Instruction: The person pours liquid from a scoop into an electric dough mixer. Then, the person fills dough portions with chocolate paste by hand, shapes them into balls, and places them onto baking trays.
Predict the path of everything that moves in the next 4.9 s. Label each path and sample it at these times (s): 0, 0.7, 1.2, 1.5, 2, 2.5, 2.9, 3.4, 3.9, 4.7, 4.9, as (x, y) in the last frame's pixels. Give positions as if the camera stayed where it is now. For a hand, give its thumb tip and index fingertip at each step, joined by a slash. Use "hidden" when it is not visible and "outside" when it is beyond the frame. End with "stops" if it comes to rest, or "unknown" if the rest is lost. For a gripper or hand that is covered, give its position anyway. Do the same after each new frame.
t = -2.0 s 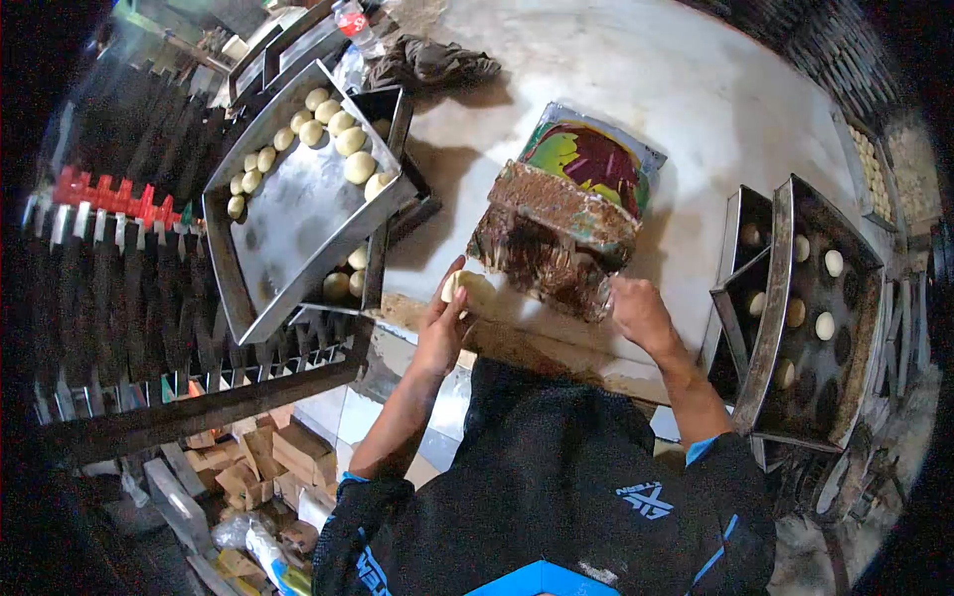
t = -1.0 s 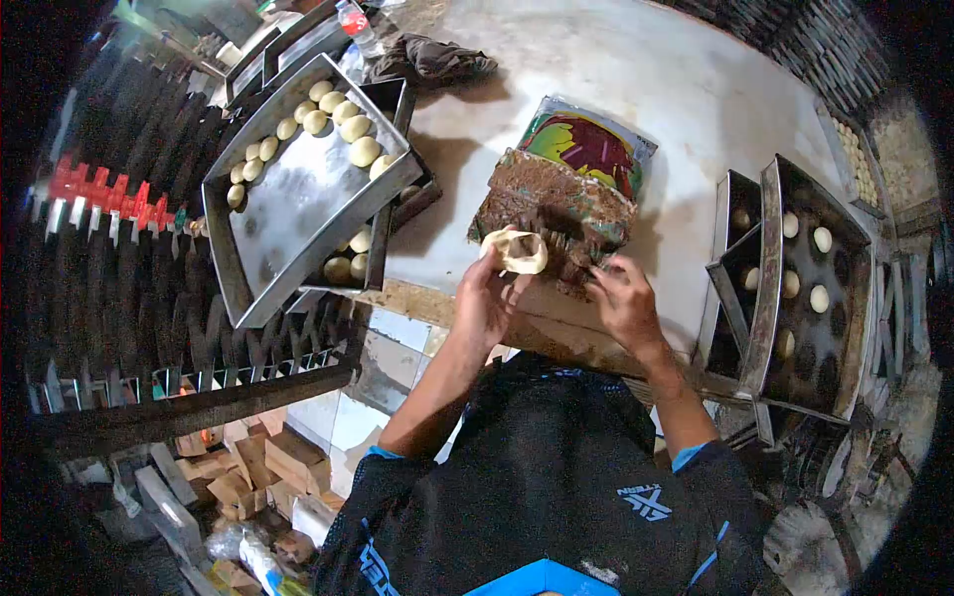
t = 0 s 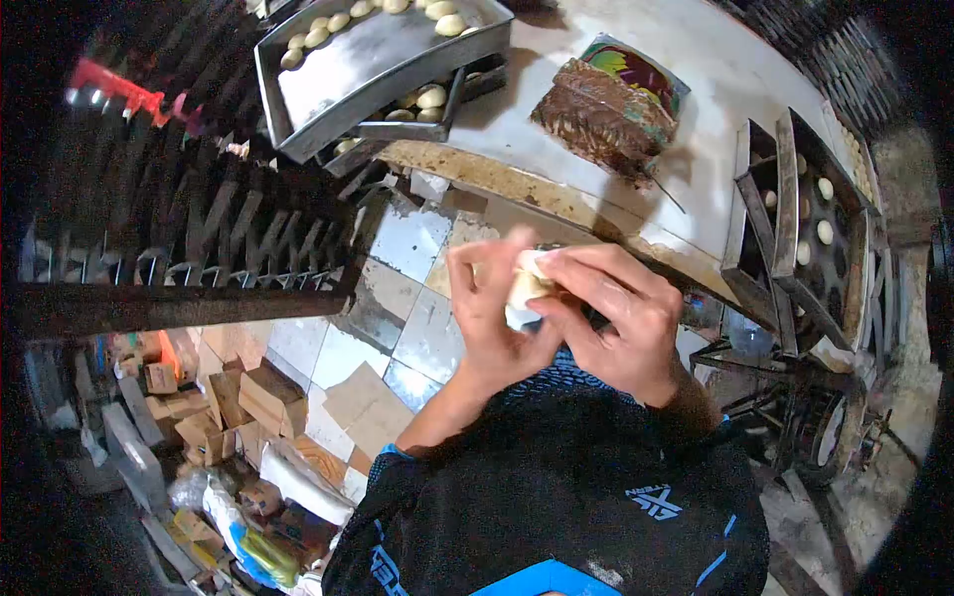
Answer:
thin metal spoon: (663, 191) (663, 191) (663, 191) (663, 191) (663, 191) (663, 191) (663, 191) (663, 191) (663, 191) (656, 156) (641, 151)
pale dough ball: (531, 286) (837, 282) (836, 309) (821, 271) stops
pale dough ball: (395, 3) hidden hidden hidden (395, 5) outside (742, 176) (689, 245) (535, 271) (537, 182) (544, 168)
left hand: (562, 299)/(542, 233) (862, 321)/(858, 272) (826, 321)/(828, 305) (820, 269)/(826, 245) outside outside (771, 200)/(753, 140) (727, 249)/(716, 205) (527, 269)/(552, 263) (542, 144)/(551, 146) (551, 128)/(562, 133)
right hand: (543, 297)/(558, 260) (842, 303)/(849, 288) (861, 297)/(857, 286) (820, 276)/(827, 260) (841, 231)/(843, 225) (785, 158)/(783, 149) (764, 174)/(759, 154) (719, 231)/(708, 215) (555, 234)/(544, 224) (662, 167)/(654, 150) (650, 161)/(644, 151)

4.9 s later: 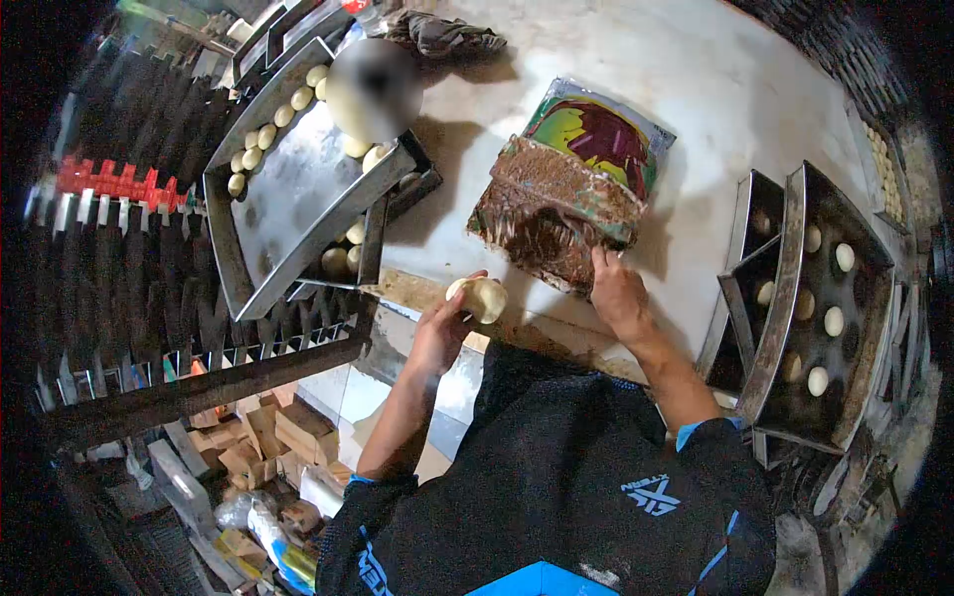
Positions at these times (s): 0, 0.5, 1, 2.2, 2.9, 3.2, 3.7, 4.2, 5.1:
thin metal spoon: (599, 250) (576, 261) (607, 279) (626, 296) stops
pale dough ball: (477, 299) (482, 262) (507, 259) (404, 528) (779, 469) (814, 427) (852, 339) stops
pale dough ball: (349, 117) (349, 117) hidden hidden hidden hidden hidden (353, 117) (677, 314)
left hand: (458, 287)/(481, 274) (467, 252)/(479, 243) (478, 251)/(502, 240) (404, 544)/(412, 511) (817, 479)/(808, 454) (817, 416)/(812, 410) (808, 411)/(827, 377) (370, 102)/(365, 101) (700, 410)/(695, 297)
right hand: (606, 268)/(601, 252) (599, 269)/(592, 265) (618, 289)/(619, 271) (415, 545)/(413, 544) (791, 475)/(795, 459) (831, 449)/(853, 426) (847, 344)/(862, 328) (877, 375)/(890, 358) (691, 391)/(724, 335)

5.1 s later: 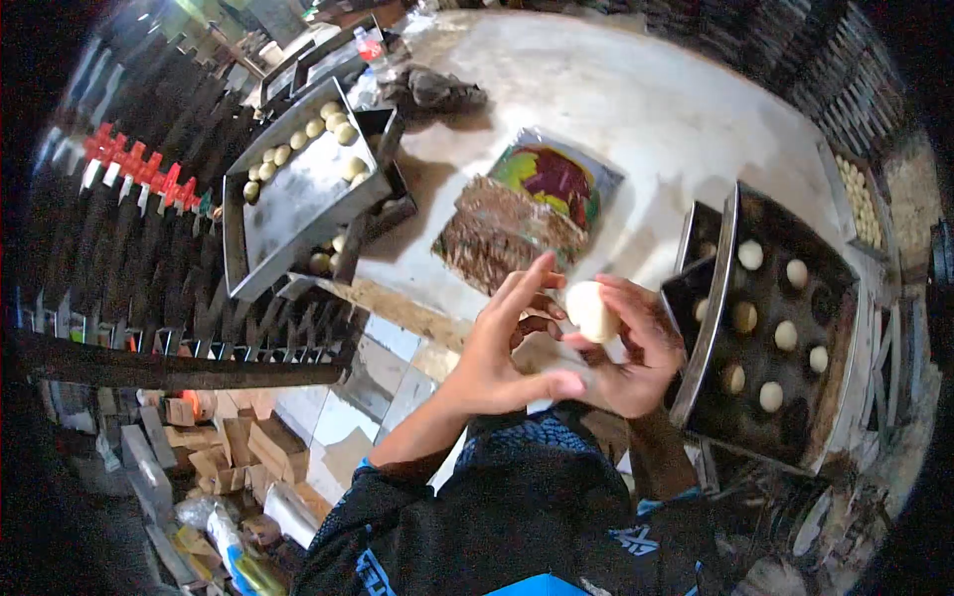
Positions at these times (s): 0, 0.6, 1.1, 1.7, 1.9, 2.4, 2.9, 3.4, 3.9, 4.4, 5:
thin metal spoon: (567, 314) (567, 314) (563, 308) (527, 324) (552, 303) (523, 264) (507, 273) (556, 304) (566, 314) stops
pale dough ball: (590, 310) (435, 394) (385, 385) (396, 305) (410, 296) (411, 265) (422, 269) (435, 248) (324, 330) (290, 456) (526, 518)
left hand: (578, 363)/(561, 258) (438, 406)/(452, 377) (363, 376)/(399, 363) (382, 299)/(398, 288) (396, 289)/(416, 278) (398, 258)/(412, 248) (410, 261)/(425, 257) (412, 243)/(435, 238) (338, 357)/(323, 304) (321, 461)/(301, 449) (536, 547)/(522, 487)
right hand: (566, 342)/(591, 289) (454, 363)/(452, 350) (552, 323)/(558, 305) (513, 348)/(530, 328) (529, 331)/(542, 310) (518, 273)/(515, 262) (513, 272)/(513, 281) (554, 303)/(549, 283) (339, 337)/(336, 318) (304, 473)/(298, 449) (536, 534)/(548, 534)

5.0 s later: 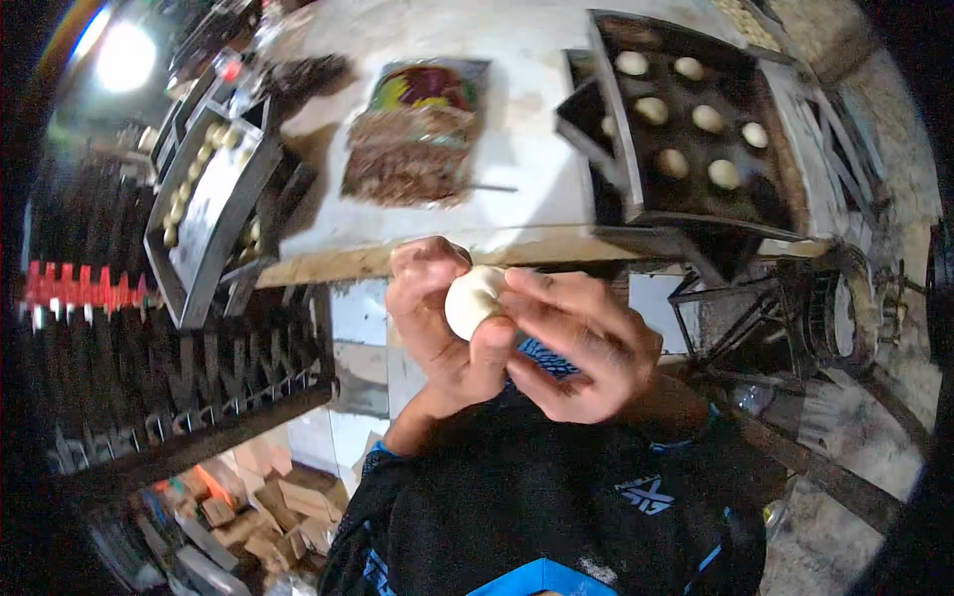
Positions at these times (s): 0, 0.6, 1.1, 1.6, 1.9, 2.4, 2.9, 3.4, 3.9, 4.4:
thin metal spoon: (489, 188) (489, 188) (489, 188) (489, 188) (489, 188) (489, 188) (489, 188) (489, 188) (432, 154) (423, 184)
pale dough ball: (477, 302) (738, 233) (767, 187) stops
pale dough ball: hidden hidden hidden hidden (238, 150) (454, 117) (369, 248) (364, 300) (322, 236) (381, 186)
left hand: (516, 345)/(449, 258) (747, 246)/(734, 238) (725, 221)/(728, 187) (239, 132)/(236, 138) (235, 138)/(229, 155) (443, 136)/(408, 85) (361, 251)/(373, 227) (330, 296)/(357, 284) (300, 227)/(316, 213) (352, 179)/(368, 172)
right hand: (518, 345)/(520, 317) (774, 223)/(775, 195) (760, 193)/(768, 168) (778, 164)/(789, 156) (690, 125)/(698, 110) (451, 141)/(450, 95) (377, 217)/(373, 212) (450, 210)/(446, 195) (441, 169)/(430, 153) (439, 177)/(422, 169)

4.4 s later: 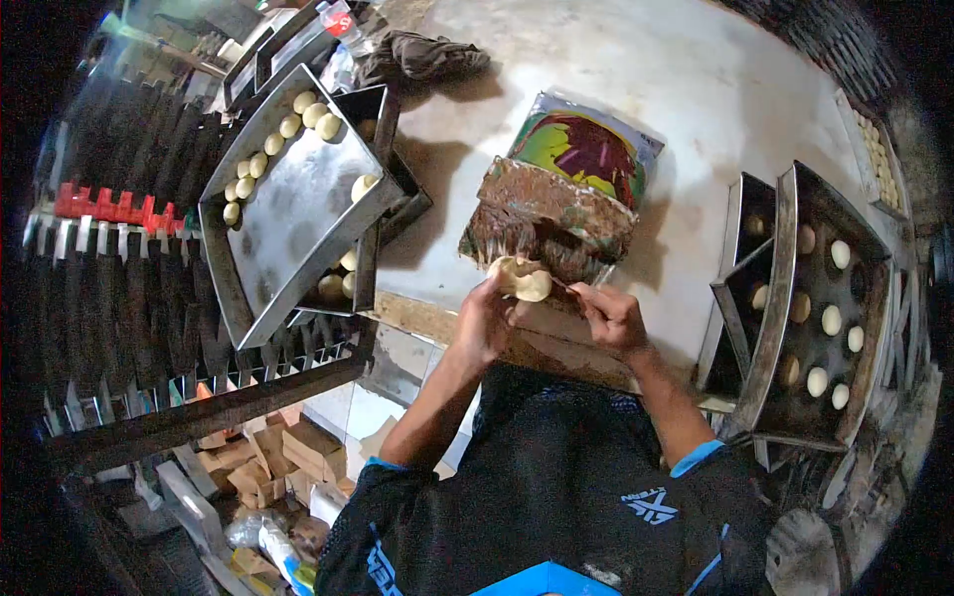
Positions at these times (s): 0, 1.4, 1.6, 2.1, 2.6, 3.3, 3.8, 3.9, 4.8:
thin metal spoon: (565, 288) (622, 314) stops
pale dough ball: (520, 279) (411, 531) (525, 552) (816, 452) (857, 387) (862, 284) stops
pale dough ball: (328, 125) (328, 125) (328, 125) (328, 125) (328, 125) (328, 125) (317, 109) (334, 111) (518, 447)
left hand: (494, 267)/(512, 260) (434, 547)/(429, 508) (490, 564)/(535, 538) (840, 462)/(837, 432) (822, 421)/(828, 397) (475, 265)/(485, 245) (329, 107)/(316, 105) (343, 126)/(319, 105) (536, 475)/(545, 416)
right hand: (590, 299)/(575, 283) (435, 537)/(430, 538) (542, 550)/(558, 551) (811, 464)/(823, 445) (868, 374)/(861, 366) (889, 295)/(903, 273) (756, 333)/(756, 318) (703, 330)/(695, 302) (534, 434)/(536, 408)

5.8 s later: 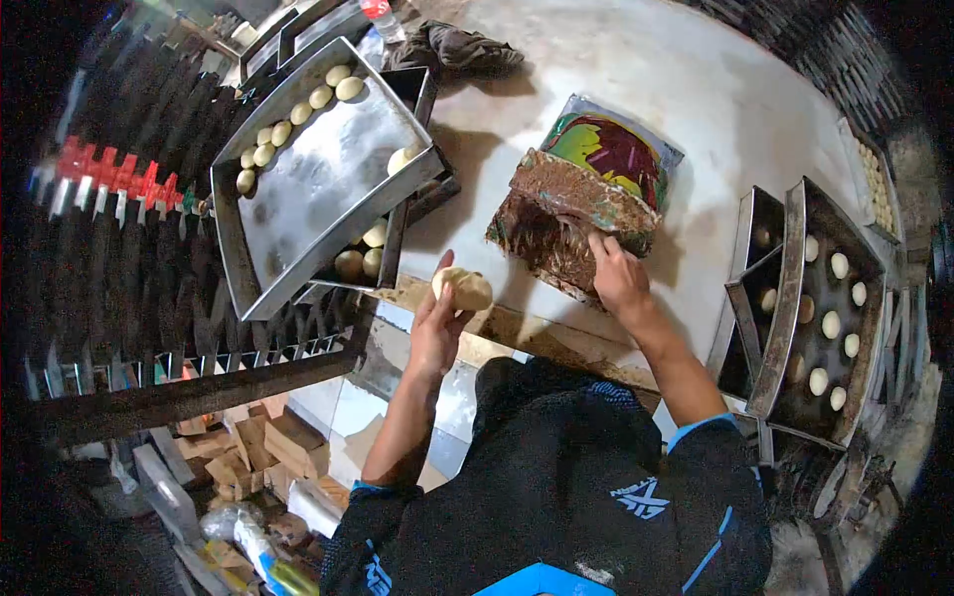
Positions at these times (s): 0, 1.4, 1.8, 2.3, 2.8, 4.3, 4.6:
thin metal spoon: (584, 228) (641, 308) stops
pale dough ball: (462, 289) (331, 460) (328, 420) (313, 271) (265, 256) (292, 165) (292, 165)
pale dough ball: (246, 180) (246, 180) (246, 180) (246, 180) (246, 180) (359, 224) (416, 308)
left hand: (448, 282)/(455, 258) (342, 466)/(335, 400) (364, 416)/(328, 397) (332, 273)/(297, 240) (268, 215)/(263, 223) (325, 234)/(289, 168) (370, 337)/(373, 270)
right hand: (605, 260)/(596, 236) (353, 449)/(349, 438) (340, 436)/(326, 418) (329, 293)/(322, 251) (249, 235)/(238, 213) (316, 245)/(300, 189) (349, 317)/(353, 287)

